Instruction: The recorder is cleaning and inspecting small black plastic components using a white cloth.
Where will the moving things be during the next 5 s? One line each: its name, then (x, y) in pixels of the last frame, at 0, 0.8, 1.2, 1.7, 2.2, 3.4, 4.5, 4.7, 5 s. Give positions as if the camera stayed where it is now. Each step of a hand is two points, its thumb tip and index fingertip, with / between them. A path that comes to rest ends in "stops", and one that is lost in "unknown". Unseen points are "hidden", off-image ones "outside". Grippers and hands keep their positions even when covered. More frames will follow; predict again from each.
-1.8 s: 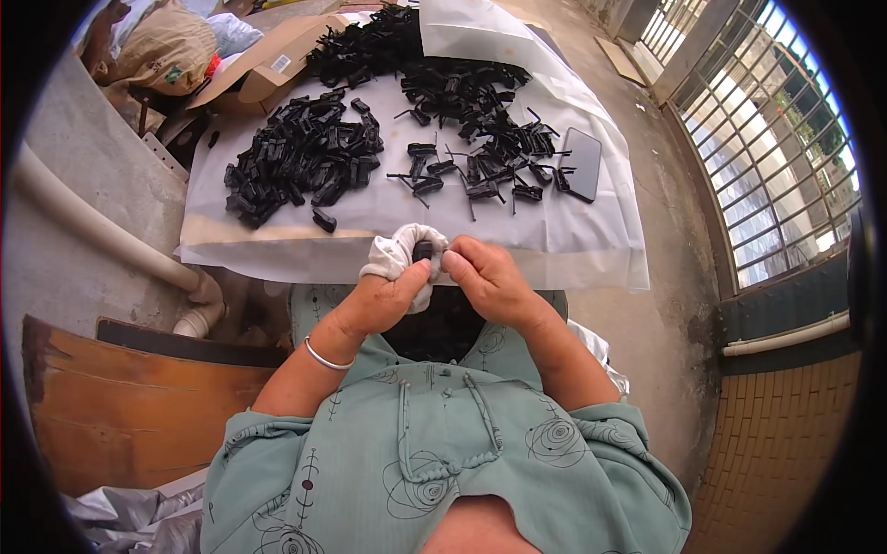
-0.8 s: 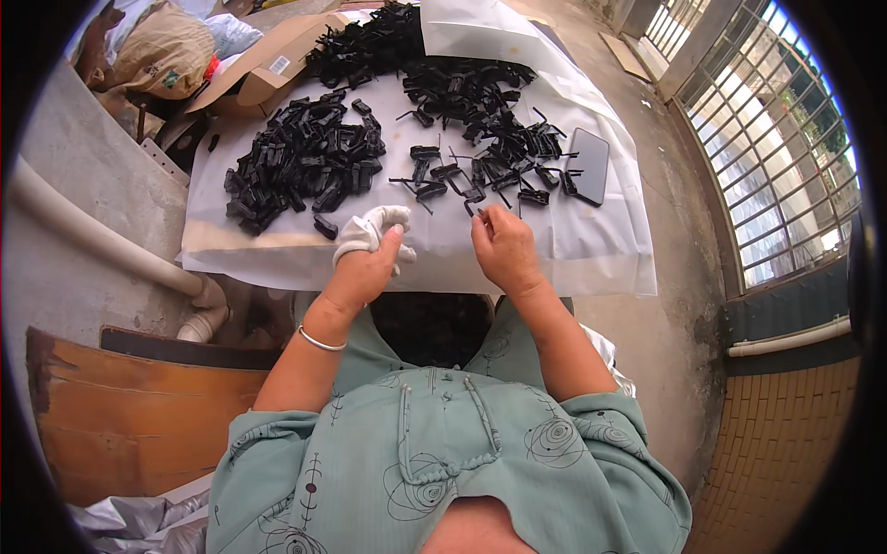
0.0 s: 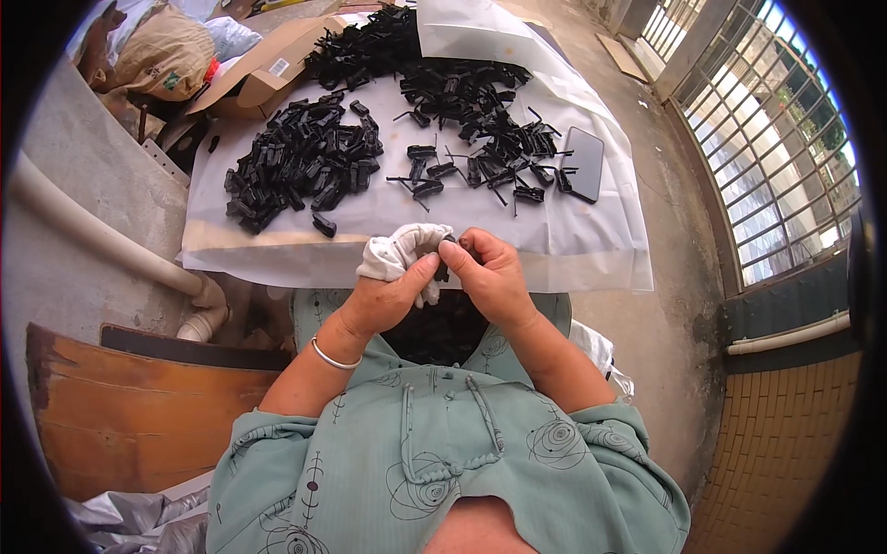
small black plastic component: (446, 245) (432, 257) (411, 233) (419, 249) (404, 247) hidden hidden hidden hidden
small black plastic component: (427, 188) (427, 188) (427, 188) (427, 188) (427, 188) (439, 223) (438, 238) (431, 235) (425, 241)
small black plastic component: (417, 169) (417, 169) (417, 169) (417, 169) (417, 169) (435, 205) (440, 211) stops
left hand: (433, 257)/(440, 238) (436, 264)/(439, 236) (422, 245)/(425, 221) (422, 260)/(434, 244) (406, 255)/(413, 237) (425, 227)/(424, 209) (434, 259)/(440, 234) (431, 251)/(432, 227) (429, 251)/(428, 223)
right hand: (443, 246)/(452, 262) (439, 252)/(431, 275) (448, 266)/(451, 261) (441, 261)/(448, 270) (412, 252)/(418, 267) (443, 254)/(447, 256) (438, 240)/(449, 247) (440, 242)/(443, 252) (435, 240)/(442, 258)

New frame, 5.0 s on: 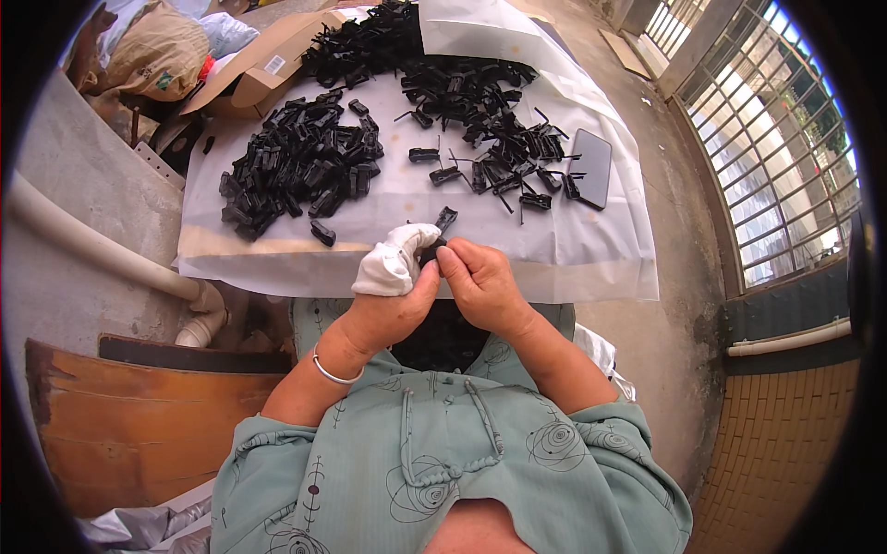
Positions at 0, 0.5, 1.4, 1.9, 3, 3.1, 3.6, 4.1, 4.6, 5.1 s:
small black plastic component: (430, 253) (417, 236) (434, 259) (431, 254) hidden hidden hidden hidden hidden hidden
small black plastic component: (445, 220) (445, 220) (445, 220) (445, 220) (453, 241) (454, 242) (482, 274) (460, 271) (440, 244) (441, 255)
left hand: (433, 262)/(432, 233) (421, 245)/(418, 224) (439, 275)/(451, 251) (435, 266)/(443, 247) (443, 249)/(442, 231) (445, 250)/(444, 230) (476, 301)/(489, 277) (463, 280)/(466, 251) (446, 258)/(444, 224) (446, 267)/(455, 227)
right hand: (440, 251)/(447, 268) (439, 264)/(443, 264) (446, 258)/(451, 255) (437, 259)/(443, 271) (455, 277)/(469, 277) (458, 274)/(476, 276) (465, 263)/(490, 259) (468, 268)/(474, 284) (462, 291)/(465, 275) (470, 284)/(471, 276)

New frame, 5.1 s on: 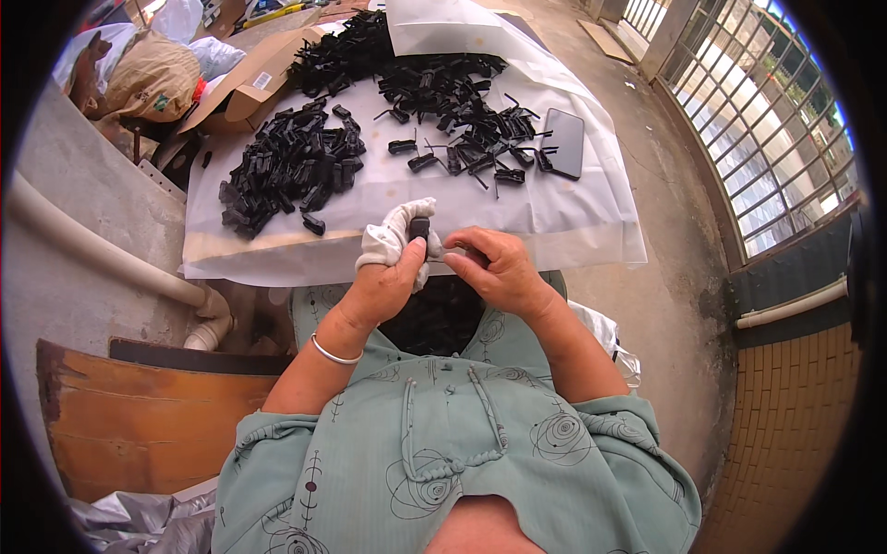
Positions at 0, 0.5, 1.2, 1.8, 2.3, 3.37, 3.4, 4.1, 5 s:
small black plastic component: (419, 230) (431, 247) (418, 237) hidden hidden hidden hidden hidden hidden
small black plastic component: (510, 176) (510, 176) (510, 176) (475, 202) (448, 235) (430, 231) (429, 231) stops
left hand: (425, 242)/(431, 206) (435, 260)/(449, 235) (421, 247)/(428, 225) (428, 228)/(440, 192) (441, 253)/(446, 227) (435, 243)/(437, 217) (436, 245)/(437, 219) (427, 244)/(428, 221) (426, 248)/(440, 226)
right hand: (450, 258)/(451, 250) (445, 249)/(451, 248) (423, 241)/(430, 250) (482, 213)/(493, 202) (453, 247)/(449, 218) (442, 234)/(449, 245) (442, 234)/(449, 246) (431, 235)/(439, 254) (434, 239)/(443, 241)

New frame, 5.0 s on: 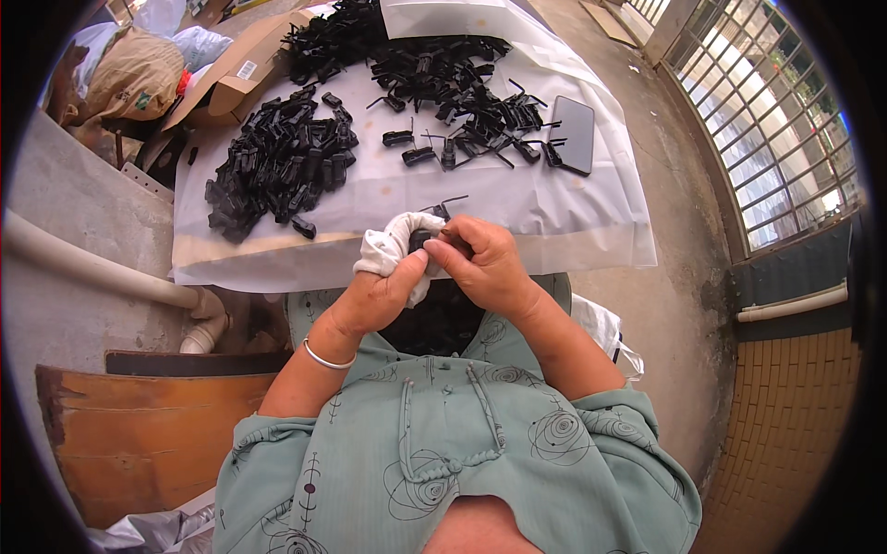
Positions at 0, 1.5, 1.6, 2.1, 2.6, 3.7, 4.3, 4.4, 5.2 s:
small black plastic component: (438, 213) (445, 243) (445, 251) (454, 255) (428, 238) (438, 231) (431, 245) (433, 245) (440, 248)
left hand: (424, 255)/(439, 230) (435, 253)/(446, 227) (436, 262)/(444, 242) (447, 273)/(444, 259) (429, 241)/(431, 229) (432, 246)/(435, 227) (433, 258)/(436, 237) stops
right hand: (432, 244)/(443, 245) (447, 255)/(458, 243) (446, 261)/(456, 250) (445, 259)/(453, 268) (443, 257)/(446, 220) (438, 239)/(448, 237) (432, 242)/(443, 237) (431, 245)/(441, 240) (432, 248)/(438, 245)

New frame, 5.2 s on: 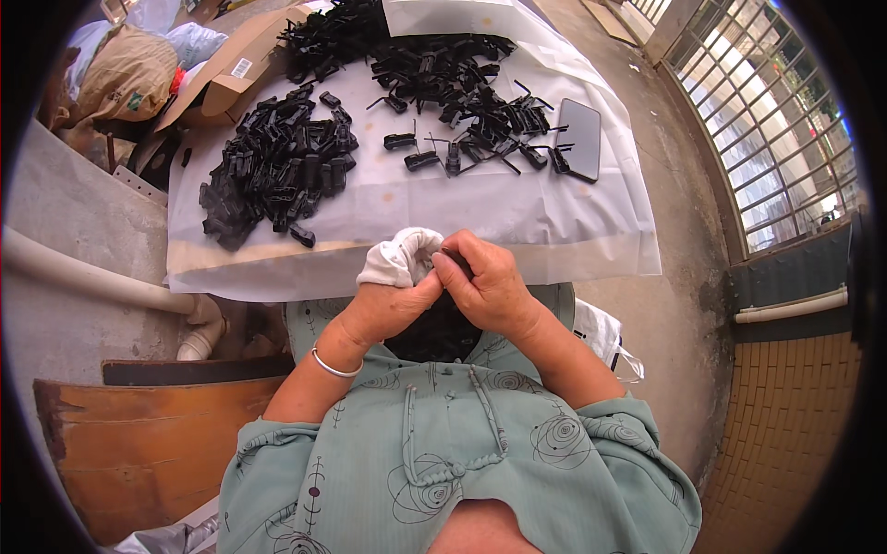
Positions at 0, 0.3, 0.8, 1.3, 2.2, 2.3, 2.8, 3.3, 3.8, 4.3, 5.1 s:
small black plastic component: (446, 259) (426, 250) (436, 251) (434, 252) (418, 256) (422, 259) (428, 261) hidden hidden hidden hidden
left hand: (445, 267)/(441, 250) (429, 264)/(430, 243) (433, 266)/(433, 238) (440, 265)/(434, 236) (427, 275)/(439, 253) (427, 273)/(439, 254) (426, 274)/(436, 255) (321, 226)/(309, 198) (391, 233)/(398, 204) (500, 100)/(504, 78) (447, 205)/(472, 179)
right hand: (437, 259)/(444, 255) (448, 256)/(450, 255) (443, 261)/(448, 271) (442, 256)/(448, 269) (451, 261)/(454, 262) (447, 267)/(454, 276) (436, 269)/(443, 283) (473, 270)/(476, 288) (515, 255)/(509, 265) (502, 194)/(497, 200) (550, 181)/(566, 170)

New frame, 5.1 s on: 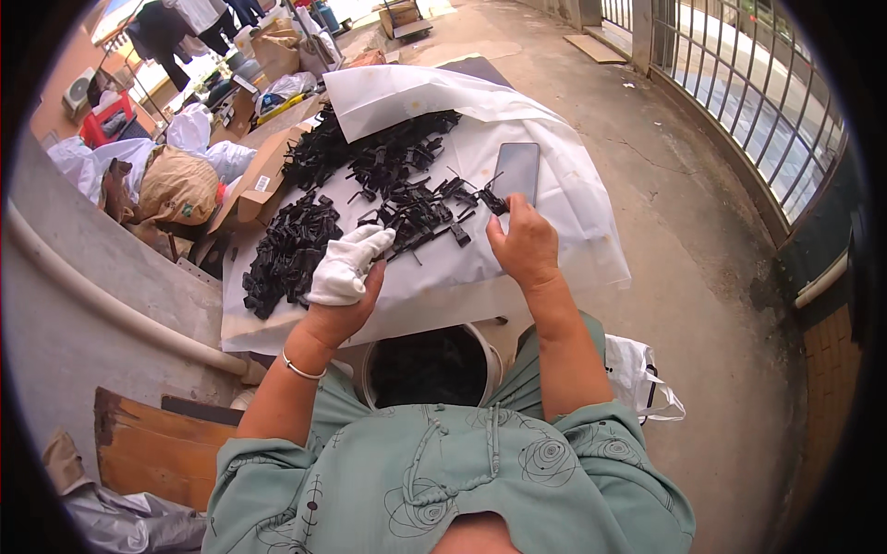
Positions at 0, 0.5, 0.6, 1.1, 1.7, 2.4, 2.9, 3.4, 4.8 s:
small black plastic component: (493, 202) (404, 317) (410, 318) (406, 287) (393, 303) (379, 296) (382, 296) (394, 301) hidden
small black plastic component: (459, 234) (459, 234) (459, 234) (459, 234) (459, 234) (459, 234) (459, 234) (459, 234) (402, 284)
left hand: (377, 260)/(387, 235) (394, 331)/(395, 310) (402, 336)/(403, 322) (402, 295)/(406, 284) (399, 310)/(394, 287) (385, 301)/(389, 278) (393, 307)/(400, 288) (398, 310)/(403, 287) (398, 277)/(411, 274)
right hand: (493, 220)/(506, 205) (405, 331)/(407, 320) (403, 333)/(409, 322) (401, 298)/(410, 288) (402, 302)/(409, 315) (403, 313)/(409, 309) (402, 300)/(412, 311) (403, 303)/(414, 317) (428, 290)/(409, 271)

